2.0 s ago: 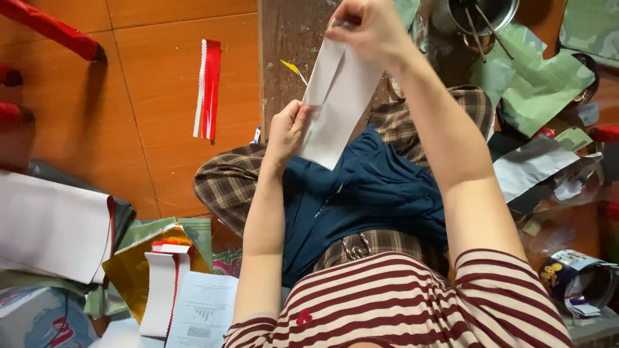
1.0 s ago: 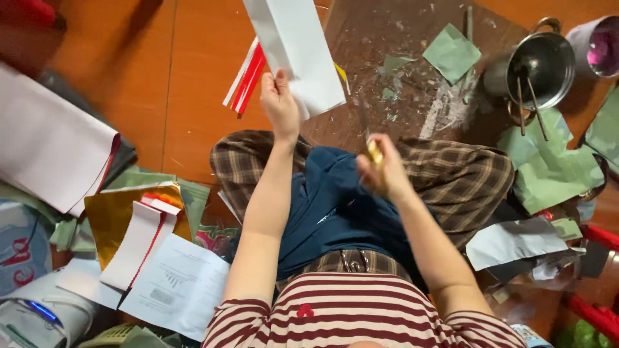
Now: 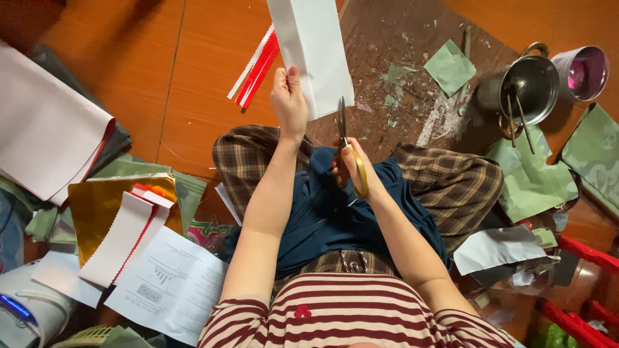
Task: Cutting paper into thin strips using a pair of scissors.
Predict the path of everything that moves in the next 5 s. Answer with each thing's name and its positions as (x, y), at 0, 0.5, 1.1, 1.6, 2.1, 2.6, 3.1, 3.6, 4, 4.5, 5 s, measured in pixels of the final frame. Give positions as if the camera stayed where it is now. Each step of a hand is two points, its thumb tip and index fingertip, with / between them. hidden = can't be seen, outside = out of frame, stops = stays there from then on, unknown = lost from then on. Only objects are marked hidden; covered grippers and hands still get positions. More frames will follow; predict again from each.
gold-handled scissors: (347, 147) (345, 150) (339, 149) (345, 143) (358, 138) (375, 131) (381, 118) (370, 97) (353, 97) (334, 125) (290, 160)
folded white paper sheet: (315, 55) (314, 54) (325, 55) (326, 59) (339, 75) (354, 77) (355, 78) (341, 75) (331, 79) (321, 77) (321, 77)
folded white paper strip: hidden hidden hidden hidden hidden hidden hidden hidden hidden (299, 87) (282, 111)
left hand: (293, 67)/(293, 87) (292, 65)/(294, 86) (304, 68)/(302, 88) (312, 79)/(311, 97) (323, 94)/(321, 109) (335, 106)/(334, 119) (336, 113)/(337, 126) (325, 115)/(328, 129) (316, 115)/(321, 129) (298, 103)/(303, 110) (261, 98)/(266, 96)
right hand: (345, 148)/(335, 145) (337, 152)/(332, 145) (324, 151)/(323, 148) (326, 143)/(323, 143) (334, 134)/(331, 138) (340, 127)/(337, 127) (342, 112)/(340, 114) (332, 90)/(331, 98) (318, 89)/(322, 97) (313, 137)/(317, 119) (306, 154)/(305, 134)

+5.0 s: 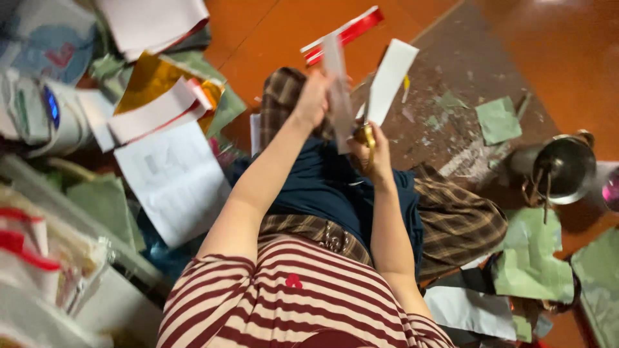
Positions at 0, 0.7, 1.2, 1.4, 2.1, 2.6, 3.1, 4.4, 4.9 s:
gold-handled scissors: (367, 133) (420, 140) (503, 154) stops
folded white paper sheet: (390, 82) (390, 82) (390, 82) (394, 90) (410, 131) (421, 125) (416, 123) (412, 119) (410, 117)
folded white paper strip: (338, 92) (144, 118) (189, 174) stops
left hand: (329, 69)/(335, 69) (135, 126)/(129, 115) (372, 102)/(375, 94) (367, 124)/(372, 119) (374, 116)/(373, 115) (381, 110)/(379, 109) (385, 107)/(384, 105) (387, 92)/(381, 84) (383, 88)/(371, 60)
right hand: (347, 141)/(354, 123) (420, 140)/(440, 132) (391, 125)/(394, 120) (387, 120)/(393, 121) (435, 150)/(441, 140) (408, 132)/(410, 125) (424, 139)/(425, 137) (442, 139)/(449, 138) (444, 136)/(452, 136)

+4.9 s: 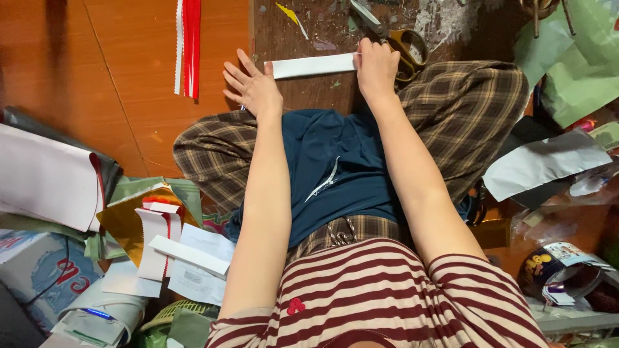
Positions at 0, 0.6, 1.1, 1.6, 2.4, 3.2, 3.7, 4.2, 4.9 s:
folded white paper sheet: (312, 66) (322, 63) (325, 64) (324, 65) (282, 73) (325, 125) (321, 135) (302, 120) (265, 93)
left hand: (269, 62)/(236, 49) (269, 62)/(240, 48) (272, 63)/(234, 51) (273, 63)/(224, 52) (298, 85)/(303, 83) (314, 128)/(320, 143) (315, 132)/(321, 146) (295, 122)/(311, 127) (292, 109)/(296, 102)
right hand: (356, 56)/(361, 50) (293, 103)/(283, 78) (342, 94)/(357, 63) (361, 73)/(361, 59) (309, 120)/(312, 118) (325, 91)/(307, 90) (337, 75)/(323, 75) (380, 47)/(333, 51) (308, 123)/(307, 115)

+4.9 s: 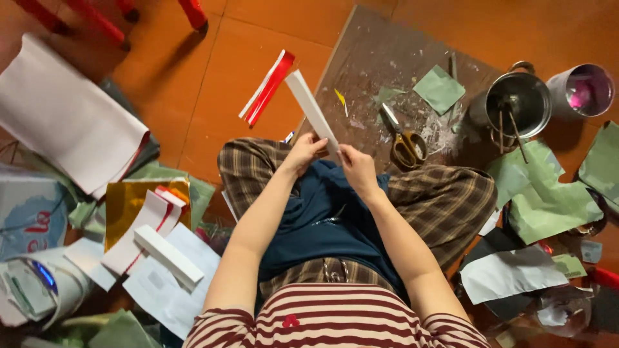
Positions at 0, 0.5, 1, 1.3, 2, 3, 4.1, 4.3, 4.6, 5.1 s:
gold-handled scissors: (402, 137) (406, 134) (407, 137) (377, 168) (323, 212) (321, 211) (322, 206) stops
folded white paper sheet: (314, 115) (300, 111) (301, 116) (289, 106) (282, 123) (283, 128) (288, 144) (295, 147) (295, 150) (303, 164)
left hand: (326, 138)/(331, 135) (317, 134)/(317, 123) (307, 129)/(311, 114) (297, 120)/(300, 101) (279, 124)/(287, 104) (276, 124)/(292, 115) (271, 122)/(290, 118) (282, 127)/(300, 123) (282, 130)/(300, 125) (282, 118)/(285, 130)
right hand: (340, 151)/(340, 145) (416, 150)/(420, 130) (398, 152)/(418, 129) (358, 180)/(364, 157) (316, 214)/(310, 193) (311, 206)/(307, 200) (314, 207)/(313, 182) (316, 199)/(320, 184) (314, 198)/(314, 198) (310, 201)/(309, 192)

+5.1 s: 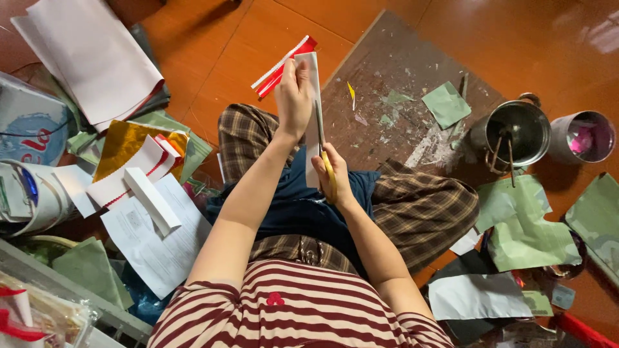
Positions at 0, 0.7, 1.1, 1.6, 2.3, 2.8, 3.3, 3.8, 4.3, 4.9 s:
gold-handled scissors: (325, 155) (337, 146) (341, 142) (377, 127) (347, 155) (341, 159) (357, 138) (399, 127) (323, 167) (320, 164)
folded white paper sheet: (312, 118) (329, 135) (332, 144) (345, 124) (311, 157) (298, 163) (315, 154) (338, 136) (290, 75) (286, 76)
left hand: (303, 63)/(303, 79) (327, 92)/(326, 102) (335, 95)/(332, 111) (345, 126)/(345, 130) (328, 116)/(328, 125) (320, 126)/(318, 135) (328, 145)/(338, 133) (321, 149)/(332, 152) (287, 64)/(304, 62) (284, 70)/(300, 68)
right hand: (312, 155)/(312, 149) (325, 146)/(326, 146) (330, 141)/(329, 145) (353, 128)/(360, 117) (335, 166)/(344, 141) (328, 168)/(336, 154) (334, 149)/(345, 131) (375, 132)/(388, 119) (312, 176)/(310, 155) (308, 169)/(311, 159)

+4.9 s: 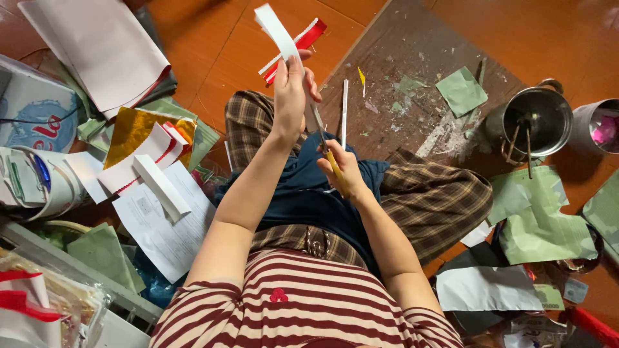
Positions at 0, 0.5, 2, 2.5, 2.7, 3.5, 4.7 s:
gold-handled scissors: (328, 155) (327, 154) (327, 155) (340, 154) (338, 150) (344, 143) (371, 128)
folded white paper sheet: (295, 64) (303, 82) (307, 102) (326, 113) (326, 115) (335, 132) (357, 97)
left hand: (292, 56)/(310, 55) (290, 55)/(308, 58) (292, 53)/(309, 59) (317, 67)/(324, 69) (320, 74)/(315, 78) (339, 96)/(337, 101) (342, 122)/(341, 133)
right hand: (316, 160)/(318, 150) (315, 159)/(319, 151) (316, 159)/(317, 149) (324, 151)/(326, 144) (326, 150)/(327, 144) (335, 138)/(335, 130) (368, 127)/(357, 118)

